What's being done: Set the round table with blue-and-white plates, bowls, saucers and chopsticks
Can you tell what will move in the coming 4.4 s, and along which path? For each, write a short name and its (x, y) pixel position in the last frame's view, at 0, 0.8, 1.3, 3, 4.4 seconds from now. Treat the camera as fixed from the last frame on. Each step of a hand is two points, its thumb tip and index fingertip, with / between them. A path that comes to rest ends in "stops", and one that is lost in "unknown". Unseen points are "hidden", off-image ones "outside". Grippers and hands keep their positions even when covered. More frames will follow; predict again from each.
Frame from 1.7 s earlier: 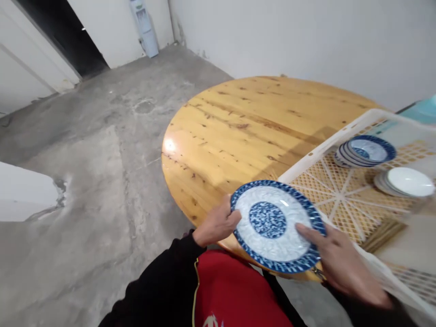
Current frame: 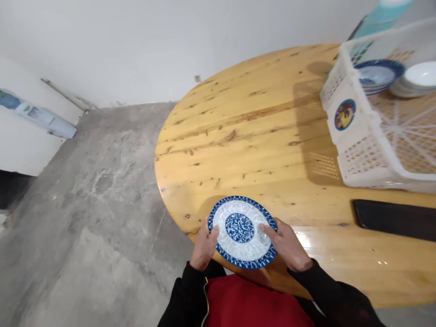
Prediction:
blue-and-white plate: (242, 231) (230, 168) (232, 145) (231, 136) (262, 205)
left hand: (218, 226)/(219, 218) (212, 159)/(214, 160) (217, 139)/(217, 139) (213, 127)/(216, 128) (243, 187)/(251, 180)
right hand: (259, 224)/(259, 226) (240, 170)/(243, 173) (241, 150)/(243, 152) (245, 140)/(249, 141) (277, 227)/(281, 223)

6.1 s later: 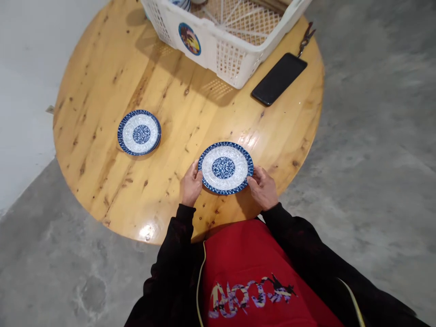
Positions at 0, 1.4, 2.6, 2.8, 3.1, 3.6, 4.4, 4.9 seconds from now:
left hand: (202, 169)/(201, 160) (184, 212)/(184, 206) (201, 245)/(200, 233) (164, 245)/(166, 234) (154, 244)/(158, 233) (161, 231)/(164, 221) (164, 225)/(167, 216) (162, 227)/(165, 217)
right hand: (246, 177)/(245, 169) (264, 211)/(260, 207) (256, 232)/(253, 224) (232, 213)/(234, 210) (225, 202)/(227, 203) (222, 183)/(224, 188) (219, 189)/(222, 192) (217, 197)/(217, 203)

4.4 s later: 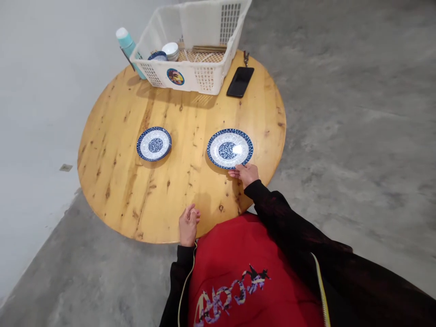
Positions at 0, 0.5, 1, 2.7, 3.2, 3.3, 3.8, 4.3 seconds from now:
left hand: (196, 207)/(196, 206) (195, 210)/(194, 207) (194, 212)/(193, 209) (214, 158)/(215, 163) (214, 162)/(214, 166) (214, 162)/(214, 166) (176, 182)/(178, 184) (175, 183)/(177, 184)
right hand: (233, 166)/(236, 166) (234, 173)/(236, 176) (242, 191)/(243, 191) (242, 156)/(242, 158) unknown

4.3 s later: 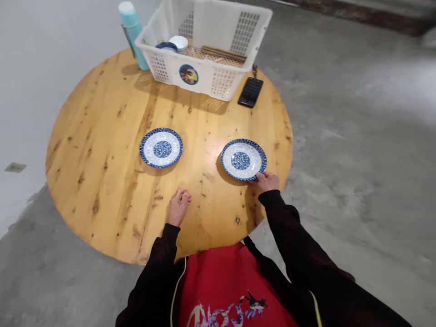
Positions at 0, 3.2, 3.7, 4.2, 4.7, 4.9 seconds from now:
blue-and-white plate: (161, 148) (170, 207) stops
left hand: (187, 193)/(188, 193) (151, 212)/(150, 199) (149, 209)/(148, 196) unknown

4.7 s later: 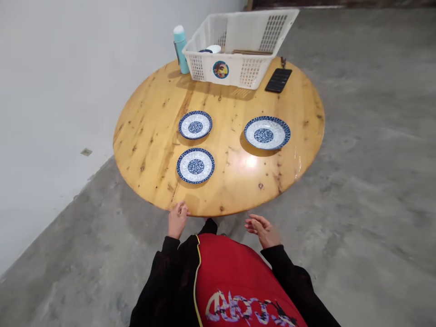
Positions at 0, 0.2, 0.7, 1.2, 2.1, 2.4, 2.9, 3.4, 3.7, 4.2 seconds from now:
blue-and-white plate: (196, 125) (196, 125) (196, 125) (196, 125) (196, 125) (196, 125) (196, 125) (196, 125) (195, 124) (185, 117)
left hand: (185, 207)/(186, 203) (195, 221)/(196, 216) (199, 249)/(198, 241) (154, 242)/(156, 236) (143, 206)/(148, 202) (148, 183)/(152, 182) (161, 150)/(164, 152) (177, 122)/(181, 121) (182, 122)/(185, 119) (173, 115)/(178, 109)
right hand: (249, 217)/(249, 217) (252, 229)/(251, 226) (240, 253)/(237, 246) (197, 242)/(196, 237) (165, 221)/(166, 218) (157, 193)/(157, 191) (168, 167)/(170, 168) (202, 142)/(206, 141) (201, 138)/(203, 139) (187, 133)/(192, 134)

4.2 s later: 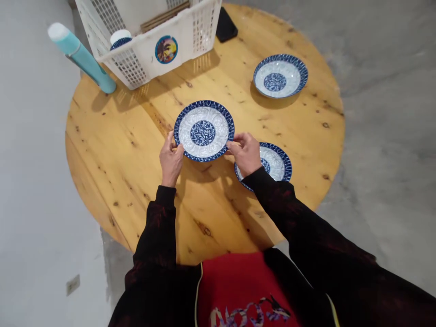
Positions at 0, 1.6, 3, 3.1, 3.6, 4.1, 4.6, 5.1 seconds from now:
blue-and-white plate: (204, 131) (171, 201) (163, 196) stops
right hand: (226, 145)/(228, 141) (184, 216)/(188, 206) (179, 211)/(179, 202) (178, 210)/(179, 202) (218, 243)/(222, 235) (218, 282)/(217, 268) (209, 294)/(208, 280) (147, 296)/(149, 285)

